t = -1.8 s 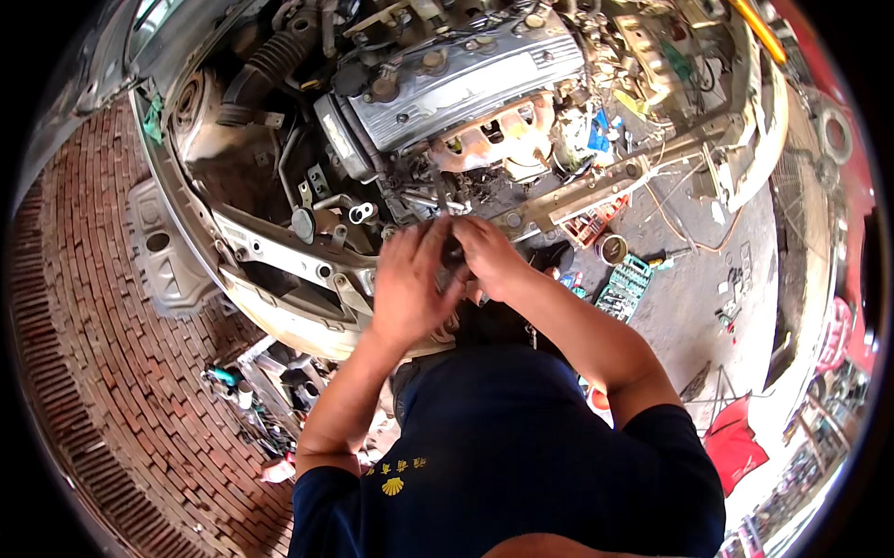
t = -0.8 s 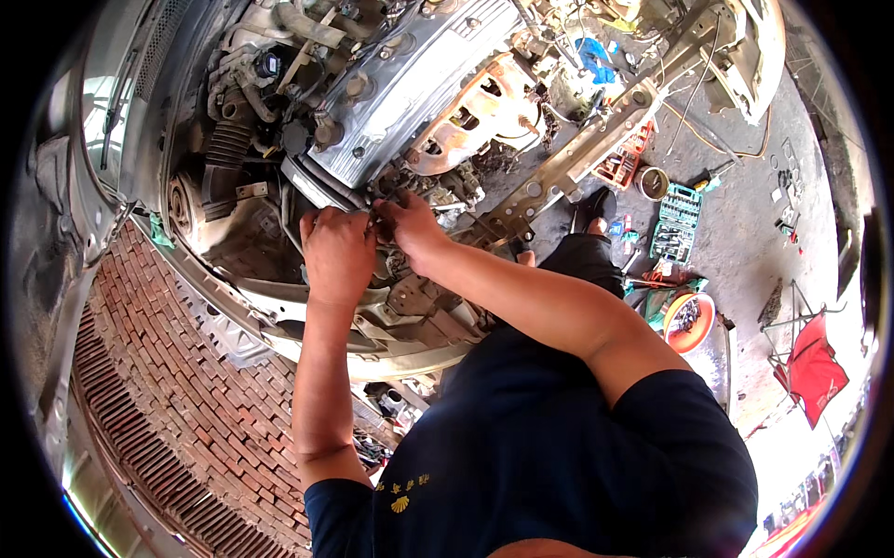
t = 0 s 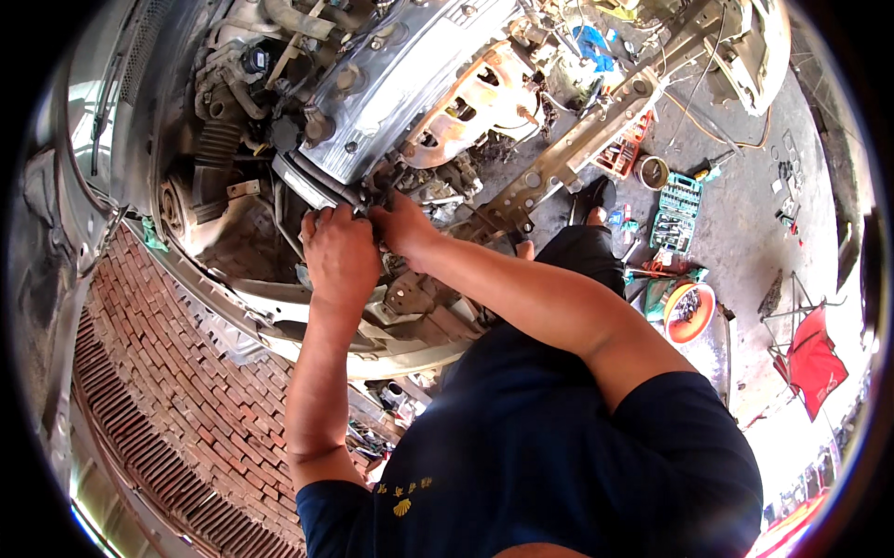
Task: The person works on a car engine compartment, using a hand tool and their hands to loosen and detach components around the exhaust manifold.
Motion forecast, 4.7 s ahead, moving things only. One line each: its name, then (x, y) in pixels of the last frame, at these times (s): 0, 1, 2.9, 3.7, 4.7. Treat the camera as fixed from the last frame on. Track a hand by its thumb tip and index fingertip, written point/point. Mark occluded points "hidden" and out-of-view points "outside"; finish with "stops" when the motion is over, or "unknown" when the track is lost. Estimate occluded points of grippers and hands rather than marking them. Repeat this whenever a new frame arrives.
metal wrench: (372, 212) (369, 215) (367, 219) (372, 211) (404, 210)
left hand: (365, 234)/(364, 235) (368, 230)/(366, 235) (365, 242)/(363, 236) (371, 235)/(366, 228) (337, 343)/(316, 329)
right hand: (368, 210)/(370, 204) (372, 214)/(371, 203) (368, 218)/(379, 203) (375, 211)/(377, 203) (390, 201)/(396, 208)

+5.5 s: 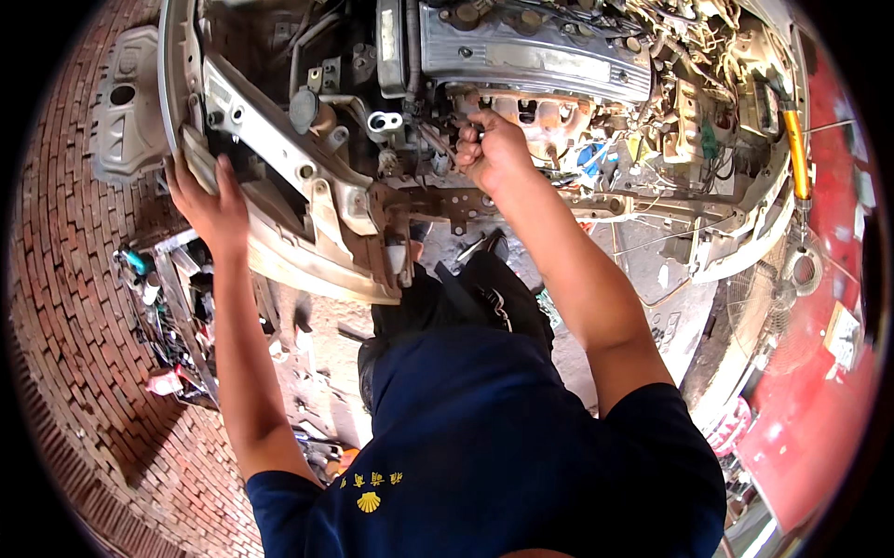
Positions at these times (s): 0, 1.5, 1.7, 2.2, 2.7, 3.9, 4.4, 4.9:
left hand: (218, 148)/(177, 145) (214, 140)/(167, 142) (213, 143)/(166, 143) (211, 143)/(167, 140) (207, 148)/(165, 147) (209, 145)/(168, 144) (207, 147)/(167, 145) (495, 225)/(472, 188)
right hand: (474, 112)/(474, 116) (477, 139)/(482, 136) (473, 130)/(478, 130) (478, 133)/(483, 134) (478, 135)/(486, 146) (457, 129)/(457, 128) (477, 138)/(475, 138) (492, 139)/(494, 143)

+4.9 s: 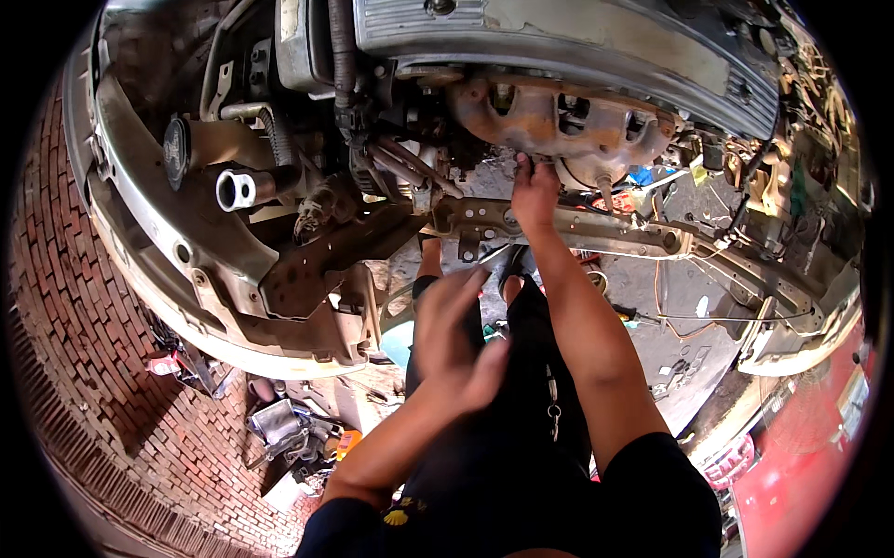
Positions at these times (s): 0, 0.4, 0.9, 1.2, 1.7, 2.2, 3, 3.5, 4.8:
left hand: (482, 338)/(452, 275) (516, 164)/(462, 122) (497, 163)/(472, 115) (479, 148)/(478, 105) (480, 130)/(464, 89) (512, 124)/(450, 88) (498, 129)/(448, 96) (507, 124)/(454, 90) (505, 130)/(446, 98)
right hand: (521, 153)/(525, 158) (519, 153)/(515, 158) (520, 152)/(524, 145) (523, 148)/(532, 140) (520, 125)/(483, 107) (521, 127)/(456, 103) (525, 132)/(463, 106) (524, 127)/(473, 102) (522, 132)/(490, 108)

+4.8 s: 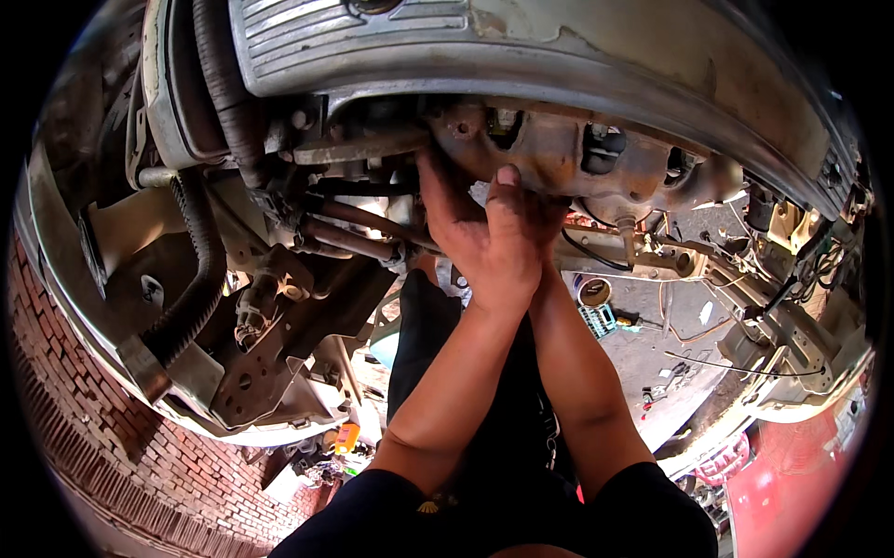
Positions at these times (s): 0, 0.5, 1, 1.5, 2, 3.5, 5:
metal wrench: hidden hidden hidden hidden (518, 225) (408, 216) (404, 193)
left hand: (507, 173)/(426, 119) (513, 171)/(428, 114) (556, 322)/(494, 253) (480, 432)/(464, 382) (487, 467)/(449, 404) (71, 160)/(84, 127) (72, 168)/(80, 149)
right hand: (529, 157)/(488, 126) (525, 165)/(493, 137) (494, 179)/(489, 157) (483, 156)/(486, 144) (508, 277)/(511, 264) (459, 234)/(408, 207) (425, 214)/(420, 196)

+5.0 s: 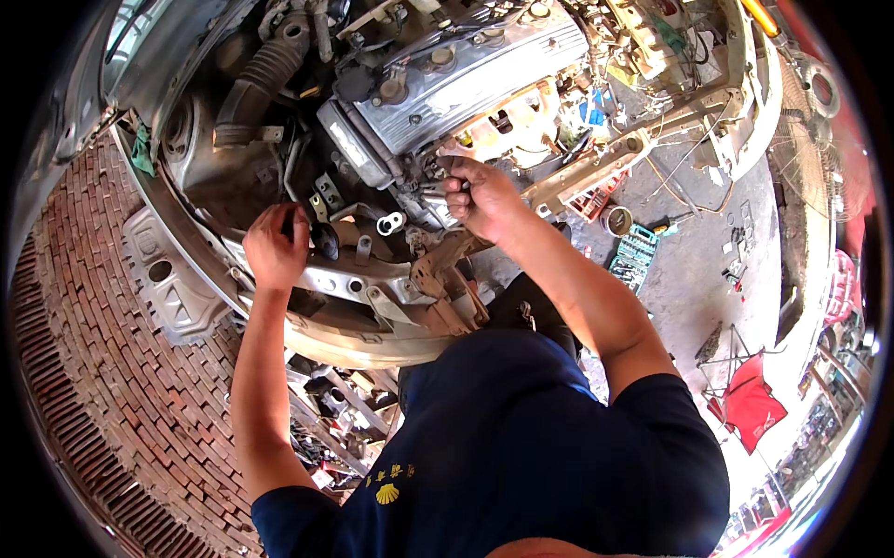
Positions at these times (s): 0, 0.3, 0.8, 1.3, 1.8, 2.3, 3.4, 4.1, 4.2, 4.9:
metal wrench: (444, 167) (439, 182) (428, 170) (408, 192) (399, 189) hidden (542, 219) hidden hidden hidden
left hand: (299, 209)/(296, 206) (303, 205)/(298, 201) (302, 201)/(297, 200) (305, 201)/(296, 198) (305, 203)/(297, 200) (304, 205)/(298, 202) (298, 205)/(292, 201) (276, 216)/(277, 210) stops
right hand: (453, 169)/(449, 166) (443, 188)/(455, 179) (430, 172)/(441, 171) (409, 188)/(412, 202) (400, 194)/(414, 204) (419, 172)/(423, 189) (549, 243)/(537, 246) (473, 170)/(478, 159) (470, 168)/(474, 154) (474, 168)/(505, 153)

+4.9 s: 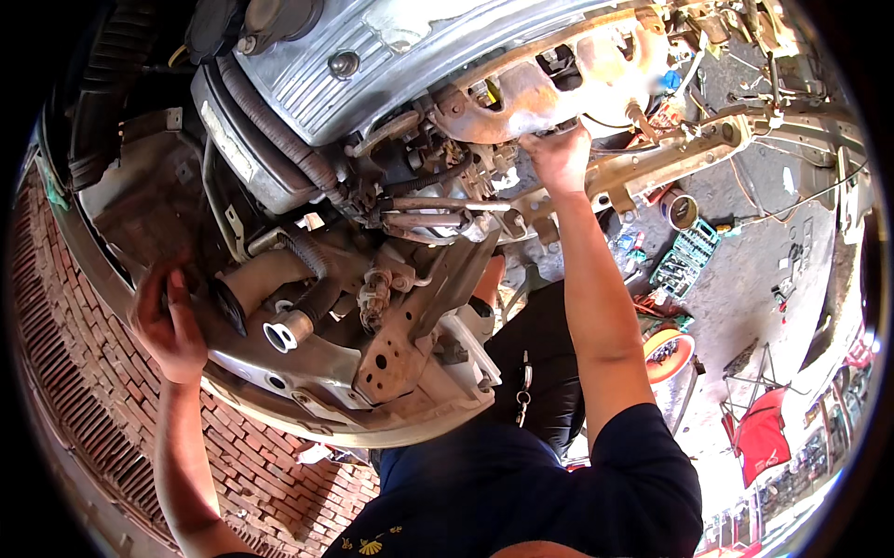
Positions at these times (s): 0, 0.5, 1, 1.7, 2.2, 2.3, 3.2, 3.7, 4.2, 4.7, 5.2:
left hand: (167, 272)/(178, 250) (172, 275)/(180, 254) (163, 290)/(173, 268) (172, 279)/(179, 258) (178, 279)/(184, 259) (178, 280)/(183, 261) (177, 276)/(187, 258) (182, 278)/(190, 258) (171, 282)/(180, 266) (166, 280)/(176, 259) (172, 265)/(180, 247)
right hand: (511, 132)/(561, 114) (509, 135)/(524, 113) (508, 140)/(532, 118) (516, 134)/(546, 114) (503, 141)/(532, 116) (500, 143)/(531, 117) (511, 141)/(535, 120) (496, 147)/(498, 129) (499, 141)/(501, 129) (503, 132)/(508, 123) (564, 185)/(565, 185)

